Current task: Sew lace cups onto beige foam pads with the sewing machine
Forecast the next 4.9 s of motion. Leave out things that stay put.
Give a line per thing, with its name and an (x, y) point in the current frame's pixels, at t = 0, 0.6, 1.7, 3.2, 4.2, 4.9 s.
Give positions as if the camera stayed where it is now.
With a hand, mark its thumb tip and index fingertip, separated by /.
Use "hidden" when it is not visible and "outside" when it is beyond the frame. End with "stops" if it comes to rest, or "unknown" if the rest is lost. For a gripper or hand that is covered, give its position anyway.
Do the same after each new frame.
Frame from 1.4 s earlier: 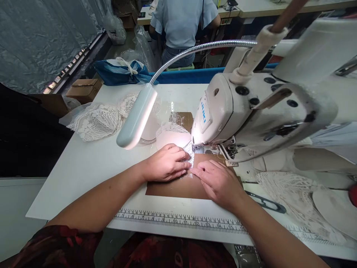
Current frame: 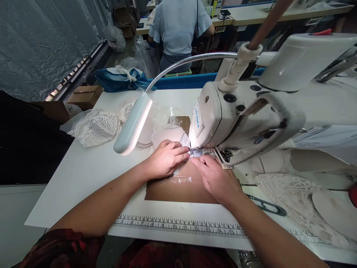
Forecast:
lace cup with beige foam pad: (172, 140) (173, 145) (178, 163) (167, 147) (164, 141) (173, 190)
black thread snips: (267, 206) (267, 206) (267, 206) (267, 206) (267, 206) (245, 193)
left hand: (183, 160)/(191, 156) (184, 168)/(182, 152) unknown
right hand: (207, 170)/(192, 160) (203, 167)/(191, 159) (195, 175)/(193, 180) (197, 173)/(191, 168) (197, 176)/(190, 162) (264, 211)/(241, 192)

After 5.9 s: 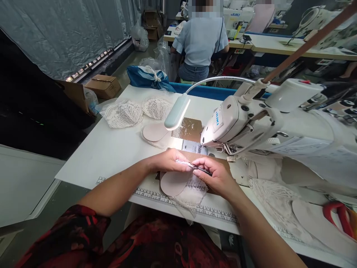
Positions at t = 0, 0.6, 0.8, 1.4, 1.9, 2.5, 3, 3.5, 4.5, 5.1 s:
lace cup with beige foam pad: (183, 189) (186, 190) (188, 189) (191, 193) (186, 196) (188, 200) (186, 196) (210, 199) stops
lace cup with beige foam pad: (157, 134) (157, 134) (157, 134) (157, 134) (157, 134) (157, 134) (172, 153) (169, 163) (171, 180) (172, 181)
black thread snips: (201, 169) (201, 169) (204, 169) (209, 170) (208, 170) (199, 175) (201, 177) (206, 164) (199, 160) (198, 166)
left hand: (194, 171)/(187, 175) (182, 174)/(189, 168) (173, 164)/(181, 157) (178, 162)/(171, 170) (190, 171)/(187, 173) (193, 175)/(189, 178) (181, 151)/(180, 146) (176, 149)/(173, 151) (189, 168)/(189, 167) (191, 169)/(184, 170)
right hand: (194, 170)/(191, 166) (192, 169)/(188, 165) (196, 170)/(193, 171) (202, 172)/(201, 174) (203, 169)/(196, 167) (194, 174)/(189, 172) (194, 178)/(191, 164) (198, 169)/(194, 161) (198, 160)/(191, 156) (191, 166)/(189, 167)

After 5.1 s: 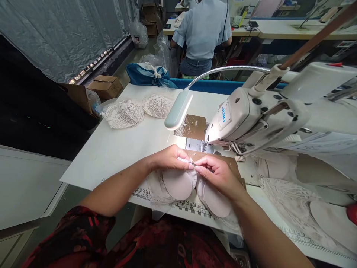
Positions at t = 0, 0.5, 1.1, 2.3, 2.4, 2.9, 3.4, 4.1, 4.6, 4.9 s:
lace cup with beige foam pad: (176, 183) (175, 185) (177, 182) (177, 182) (177, 182) (178, 185) (177, 180) (180, 181) (184, 181) (186, 182)
black thread snips: (203, 166) (203, 169) (204, 161) (201, 167) (201, 167) (197, 168) (201, 166) (210, 159) (203, 162) (203, 166)
left hand: (195, 169)/(188, 171) (194, 171)/(186, 171) (194, 170)/(190, 169) (191, 167)/(192, 170) (192, 167)/(192, 170) (190, 173)/(187, 174) (182, 164)/(183, 163) (191, 168)/(190, 167) (192, 166)/(191, 167) (194, 167)/(190, 170)
right hand: (195, 167)/(193, 167) (195, 169)/(193, 167) (201, 163)/(197, 155) (197, 169)/(195, 167) (197, 168)/(195, 168) (192, 170)/(188, 159) (192, 168)/(192, 168) (201, 158)/(201, 159) (197, 163)/(194, 159) (197, 166)/(193, 162)

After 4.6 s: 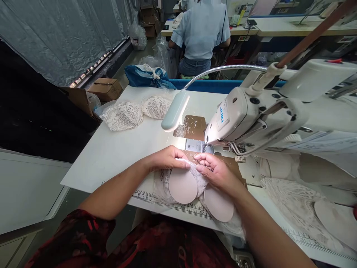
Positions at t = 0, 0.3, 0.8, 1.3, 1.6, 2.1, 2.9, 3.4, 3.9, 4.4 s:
lace cup with beige foam pad: (219, 205) (219, 205) (219, 205) (219, 205) (219, 205) (219, 205) (219, 205) (218, 208) (155, 116) (156, 106)
lace cup with beige foam pad: (182, 184) (183, 185) (182, 185) (177, 181) (180, 182) (179, 180) (179, 183) (174, 181) (102, 112) (119, 117)
black thread snips: (203, 163) (203, 167) (205, 163) (202, 164) (203, 163) (199, 164) (202, 161) (236, 182) hidden hidden
left hand: (191, 167)/(191, 168) (194, 168)/(190, 171) (194, 169)/(192, 171) (185, 165)/(181, 165) (190, 167)/(186, 167) (191, 165)/(193, 165) (189, 157)/(191, 163) (175, 148)/(179, 154) (123, 117)/(125, 114) (147, 135)/(146, 120)
right hand: (197, 164)/(193, 160) (197, 167)/(193, 163) (196, 162)/(193, 160) (193, 166)/(193, 166) (194, 163)/(196, 169) (196, 164)/(192, 162) (197, 161)/(194, 163) (221, 186)/(227, 190) (166, 136)/(157, 123) (191, 166)/(181, 162)

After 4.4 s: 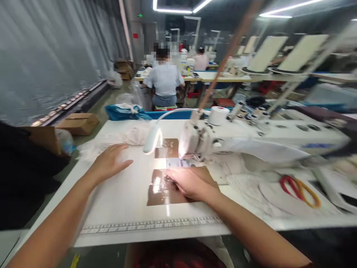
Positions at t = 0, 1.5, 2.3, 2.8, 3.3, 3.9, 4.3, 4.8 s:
lace cup with beige foam pad: (265, 194) (198, 204) (162, 216) (176, 216) (189, 192) (188, 231) (186, 233) (178, 227)
lace cup with beige foam pad: hidden (198, 215) (160, 228) (132, 205) (118, 190) stops
left hand: (133, 162)/(131, 149) (198, 217)/(193, 216) (153, 234)/(157, 226) (129, 206)/(131, 200) (162, 229)/(163, 196) outside/(187, 225) (171, 225)/(172, 230) (176, 212)/(173, 222)
right hand: (175, 181)/(166, 180) (234, 199)/(223, 193) (175, 200)/(170, 189) (189, 205)/(185, 200) (184, 226)/(184, 227) (189, 230)/(194, 226) (191, 226)/(185, 200) (190, 218)/(186, 221)

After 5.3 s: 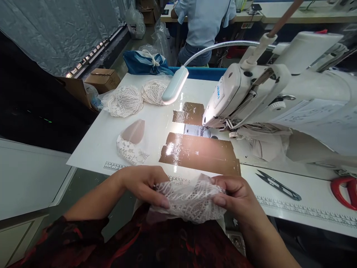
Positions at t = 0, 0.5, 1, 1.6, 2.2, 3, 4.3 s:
lace cup with beige foam pad: (190, 199) (183, 167) (175, 194) (181, 188) (188, 188) (182, 139) (185, 131)
left hand: (167, 201)/(158, 204) (188, 191)/(190, 179) (174, 197)/(180, 173) (181, 180)/(181, 180) (196, 182)/(189, 182) (202, 150)/(197, 151) (197, 136)/(203, 131)
right hand: (213, 196)/(220, 205) (199, 167)/(200, 173) (185, 187)/(186, 188) (186, 176)/(188, 181) (195, 173)/(197, 178) (213, 147)/(205, 146) (209, 146)/(199, 141)

